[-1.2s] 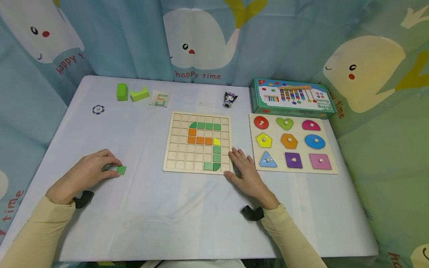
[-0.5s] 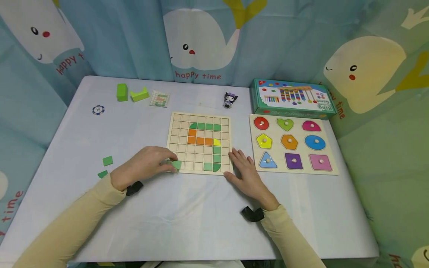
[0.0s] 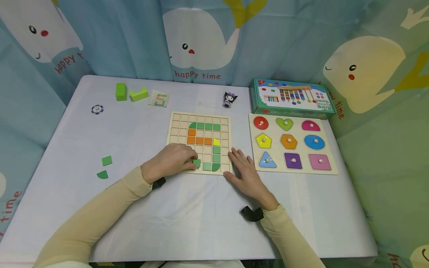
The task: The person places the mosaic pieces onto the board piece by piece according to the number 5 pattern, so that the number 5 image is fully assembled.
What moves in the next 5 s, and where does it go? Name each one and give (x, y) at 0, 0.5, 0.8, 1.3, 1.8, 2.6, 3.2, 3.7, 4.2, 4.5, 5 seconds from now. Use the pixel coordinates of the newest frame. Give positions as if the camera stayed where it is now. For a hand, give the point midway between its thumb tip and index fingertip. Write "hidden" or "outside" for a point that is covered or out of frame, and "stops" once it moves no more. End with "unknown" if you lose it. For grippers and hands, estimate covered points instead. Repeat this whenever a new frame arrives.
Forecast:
green quarter-circle mosaic tile: (103, 175) (103, 175) (103, 175) (103, 175) (103, 175) (146, 159) (187, 163) (188, 164) stops
left hand: (204, 166) (206, 168) (202, 166) (142, 162) (113, 175) (156, 163) (198, 165) (200, 167) (198, 165) (165, 155) (113, 161)

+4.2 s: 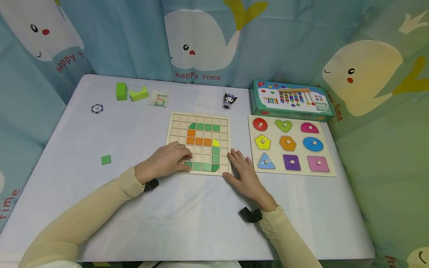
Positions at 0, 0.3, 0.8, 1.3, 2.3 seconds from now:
green square mosaic tile: (106, 159) (106, 159) (106, 159) (106, 158) (178, 153)
left hand: (197, 165) (165, 155) (113, 161) (111, 160) (184, 154)

